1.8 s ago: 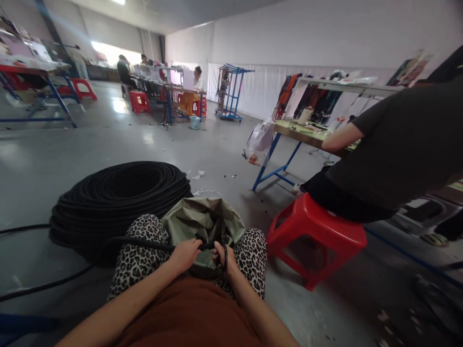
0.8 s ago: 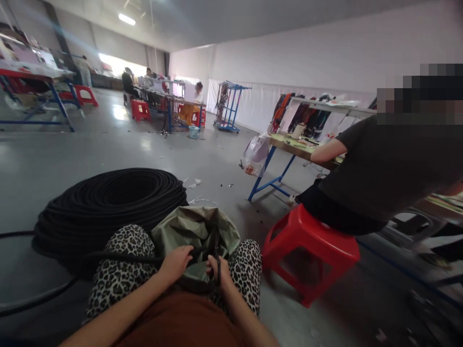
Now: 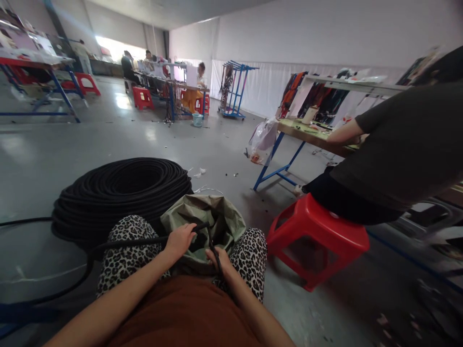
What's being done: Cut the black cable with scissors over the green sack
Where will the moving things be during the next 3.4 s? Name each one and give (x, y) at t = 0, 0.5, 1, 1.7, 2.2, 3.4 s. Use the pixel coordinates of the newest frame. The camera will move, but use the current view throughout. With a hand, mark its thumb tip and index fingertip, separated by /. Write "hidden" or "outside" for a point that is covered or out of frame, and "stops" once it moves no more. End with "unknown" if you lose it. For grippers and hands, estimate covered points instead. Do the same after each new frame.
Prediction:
left hand: (192, 232)/(197, 227) (192, 232)/(197, 227) (193, 234)/(198, 229) (196, 235)/(200, 230) (196, 239)/(201, 233) (196, 241)/(201, 235)

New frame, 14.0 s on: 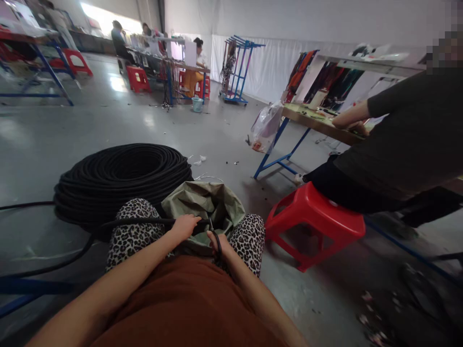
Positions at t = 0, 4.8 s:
black-handled scissors: (214, 232) (228, 230)
right hand: (207, 232)/(209, 242) (214, 222)/(216, 231)

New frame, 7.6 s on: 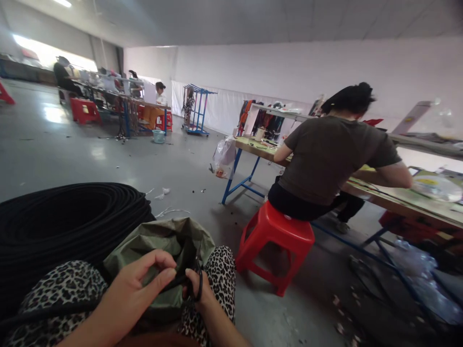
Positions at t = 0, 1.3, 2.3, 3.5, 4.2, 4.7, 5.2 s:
black cable: (71, 307) (75, 307) (78, 301) (83, 292) (92, 288) (91, 289) (85, 292)
black-handled scissors: (199, 270) (208, 265) (188, 277) (186, 279) (186, 278) (184, 280) (190, 276)
left hand: (166, 272)/(167, 277) (156, 274)/(162, 262) (149, 275)/(160, 264) (147, 280)/(163, 269) (149, 276)/(164, 265) (152, 275)/(164, 267) (152, 270)/(162, 259)
right hand: (183, 266)/(187, 276) (200, 254)/(194, 271) (175, 278)/(181, 290) (173, 276)/(179, 288) (176, 275)/(180, 293) (177, 281)/(180, 296) (179, 271)/(181, 288)

